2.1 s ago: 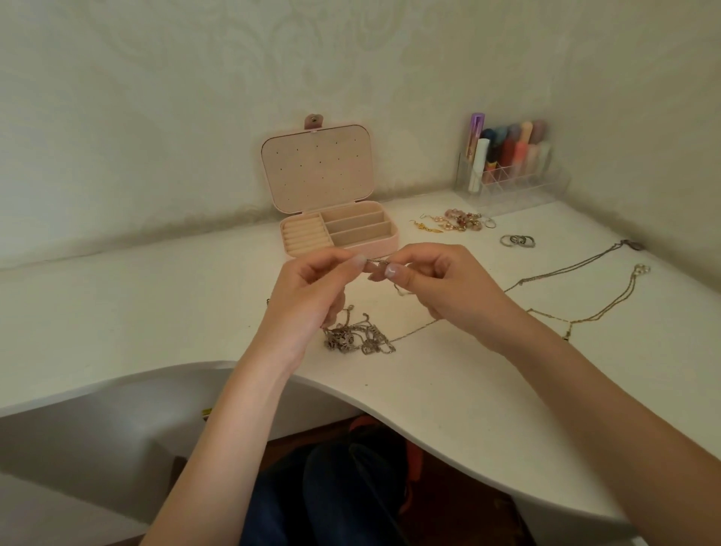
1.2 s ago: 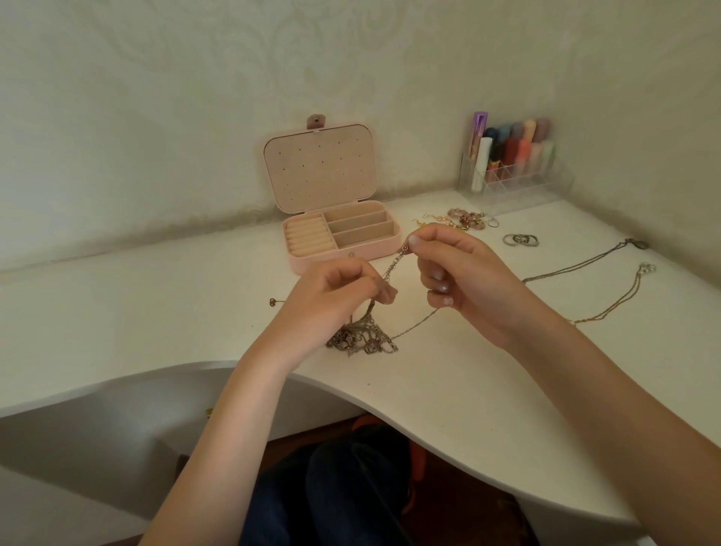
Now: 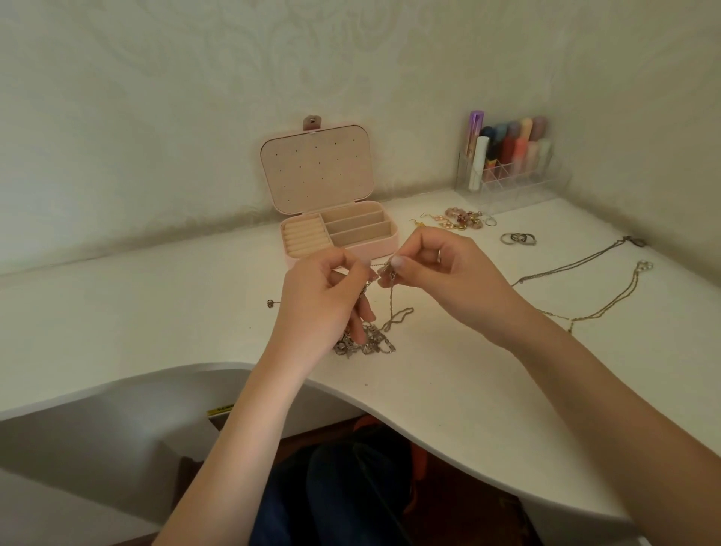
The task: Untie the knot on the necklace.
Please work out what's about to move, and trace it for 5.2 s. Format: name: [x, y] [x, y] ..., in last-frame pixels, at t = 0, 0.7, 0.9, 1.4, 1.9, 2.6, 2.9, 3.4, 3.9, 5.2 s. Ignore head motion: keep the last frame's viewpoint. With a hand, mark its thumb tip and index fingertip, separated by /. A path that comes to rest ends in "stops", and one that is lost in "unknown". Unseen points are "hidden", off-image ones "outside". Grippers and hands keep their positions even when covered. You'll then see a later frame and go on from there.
thin silver pendant necklace: [392, 302] [388, 279] [382, 292] [401, 305] [408, 305] [362, 285] [380, 292] [397, 269] [413, 277] [370, 291]
left hand: [364, 259]/[374, 279] [354, 256]/[361, 263] [369, 254]/[375, 266] [358, 266]/[355, 278] [343, 252]/[362, 283] [355, 254]/[371, 270] [355, 257]/[376, 280] [357, 255]/[375, 297] [363, 251]/[372, 310] [369, 273]/[364, 259]
right hand: [391, 261]/[393, 268] [398, 246]/[389, 270] [373, 276]/[372, 276] [411, 234]/[413, 250] [410, 238]/[410, 254] [366, 295]/[369, 304] [388, 271]/[391, 278] [419, 226]/[420, 237] [430, 224]/[432, 230] [371, 283]/[381, 292]

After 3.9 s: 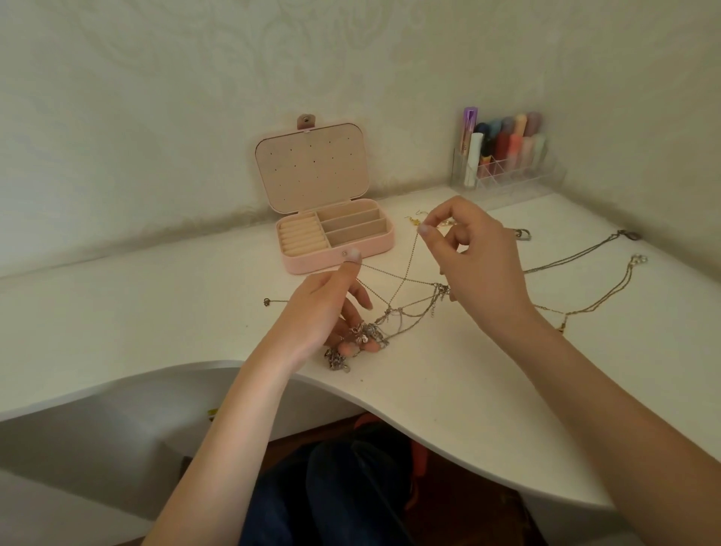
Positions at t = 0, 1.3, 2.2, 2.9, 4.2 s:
thin silver pendant necklace: [407, 274] [365, 288] [375, 280] [391, 264] [400, 267]
left hand: [357, 249]/[367, 307] [363, 270]/[358, 256] [363, 275]/[344, 275] [352, 277]/[351, 274] [342, 287]/[349, 274]
right hand: [424, 220]/[426, 226] [365, 280]/[376, 288] [380, 271]/[379, 273] [407, 244]/[411, 243] [421, 216]/[428, 217]

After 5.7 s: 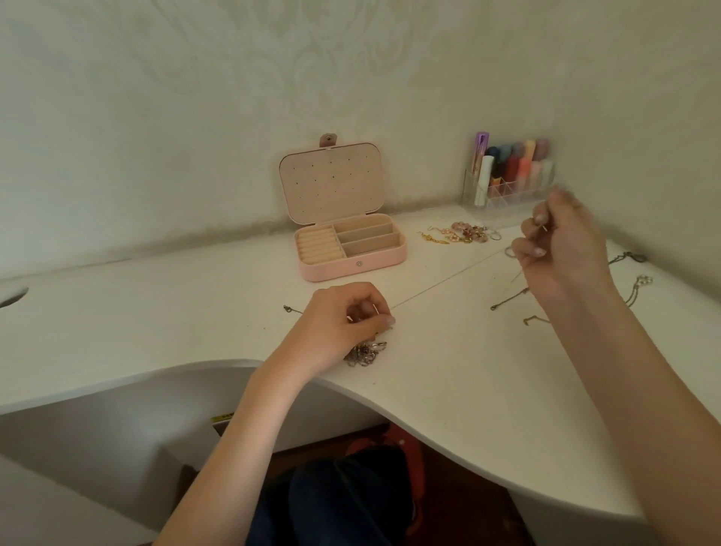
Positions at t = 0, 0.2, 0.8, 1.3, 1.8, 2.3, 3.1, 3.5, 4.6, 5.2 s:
tangled bunch of metal chains: [364, 344] [358, 336] [340, 329] [329, 315] [332, 314] [326, 319] [308, 318] stops
thin silver pendant necklace: [456, 275] [464, 273] [468, 250] [444, 285] [382, 311] [398, 306] [413, 304] [408, 306] [426, 289] [449, 265]
left hand: [393, 320]/[390, 320] [382, 323]/[379, 317] [342, 322]/[338, 307] [315, 278]/[321, 272] [323, 274]/[327, 274] [314, 273]/[312, 277] [300, 266]/[313, 257] [398, 303]/[400, 273] [415, 245]/[430, 246] [451, 265]/[459, 271]
right hand: [549, 187]/[549, 195] [582, 176]/[578, 184] [644, 175]/[644, 185] [495, 202]/[507, 200] [364, 291]/[374, 283] [374, 267]/[375, 275] [396, 231]/[387, 236] [382, 274]/[383, 284] [444, 189]/[443, 191] [493, 177]/[489, 178]

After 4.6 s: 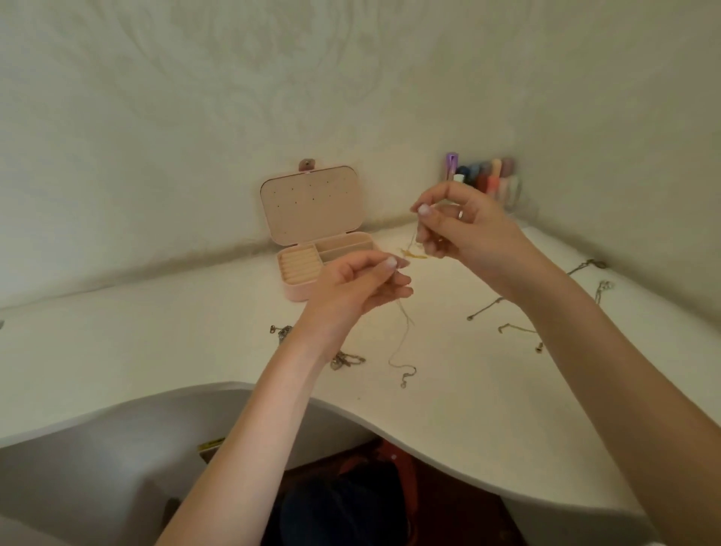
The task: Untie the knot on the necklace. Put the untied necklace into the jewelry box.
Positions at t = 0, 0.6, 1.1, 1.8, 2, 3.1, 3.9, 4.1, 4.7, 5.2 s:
thin silver pendant necklace: [404, 304] [425, 281] [436, 295] [443, 293] [432, 294] [451, 277] [596, 257] [627, 275] [609, 346] [571, 326]
left hand: [392, 263]/[406, 263] [426, 280]/[434, 285] [433, 321]/[433, 322] [455, 258]/[446, 226] [445, 259]/[435, 235] [422, 333]/[422, 326] [596, 297]/[590, 276] [572, 311]/[591, 299] [595, 359]/[581, 339] [539, 325]/[532, 291]
right hand: [416, 210]/[415, 212] [458, 198]/[455, 200] [465, 170]/[465, 171] [446, 198]/[441, 198] [442, 204]/[438, 204] [533, 147]/[534, 145] [640, 187]/[637, 183] [688, 224]/[694, 223] [622, 288]/[613, 268] [592, 291]/[606, 268]

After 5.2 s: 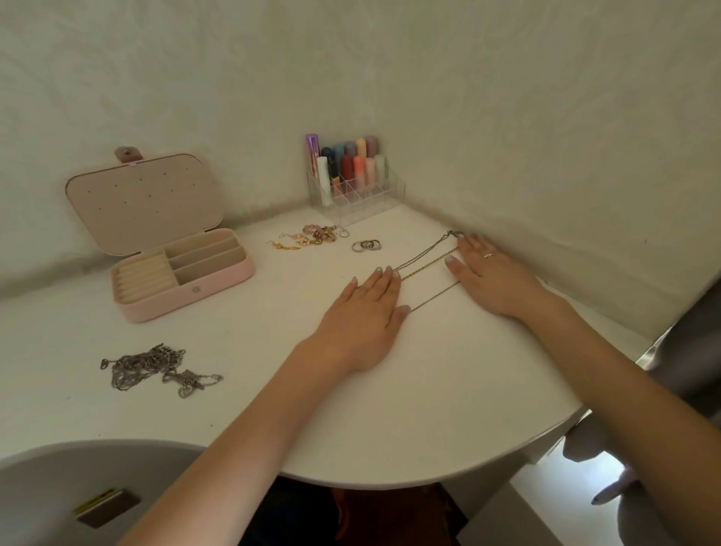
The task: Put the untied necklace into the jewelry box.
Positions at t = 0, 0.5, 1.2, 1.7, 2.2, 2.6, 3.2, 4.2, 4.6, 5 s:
tangled bunch of metal chains: [152, 367] [152, 367] [187, 354] [172, 335] [179, 337] [183, 335] [194, 336] [181, 339] [182, 334] [187, 329]
left hand: [402, 303]/[396, 269] [367, 307]/[356, 258] [147, 361]/[158, 356] [123, 308]/[114, 317] [137, 322]/[133, 309] [145, 335]/[137, 313] [164, 331]/[165, 310] [147, 323]/[147, 315] [138, 321]/[124, 326] [155, 322]/[147, 298]
right hand: [449, 261]/[462, 237] [452, 247]/[450, 226] [155, 359]/[157, 355] [153, 313]/[149, 310] [149, 314]/[151, 314] [164, 296]/[166, 298] [166, 294]/[164, 287] [142, 316]/[153, 324] [154, 299]/[166, 299] [168, 274]/[170, 285]

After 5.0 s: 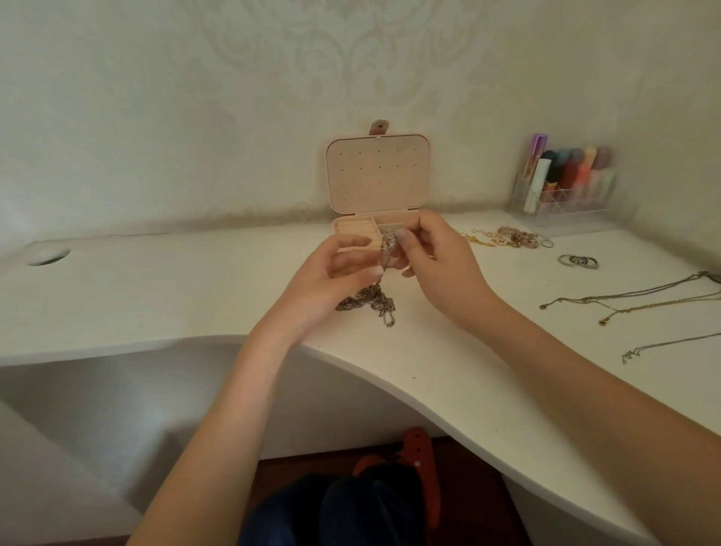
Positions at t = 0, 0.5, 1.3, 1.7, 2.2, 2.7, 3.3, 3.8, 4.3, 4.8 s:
tangled bunch of metal chains: [373, 290] [372, 295] [375, 279] [358, 268] [367, 278] [357, 265] [364, 267] [377, 255] [403, 294] [407, 300]
left hand: [377, 268]/[373, 246] [369, 266]/[366, 269] [373, 287]/[362, 285] [383, 274]/[383, 274] [339, 248]/[356, 257] [345, 260]/[369, 247] [340, 263]/[351, 230] [336, 264]/[338, 221] [391, 270]/[386, 256] [416, 263]/[411, 270]
right hand: [399, 230]/[397, 240] [420, 220]/[409, 225] [484, 205]/[477, 218] [486, 208]/[483, 225] [448, 242]/[449, 249] [366, 258]/[379, 245] [410, 229]/[422, 228] [435, 203]/[445, 203] [411, 204]/[416, 206] [455, 178]/[458, 185]

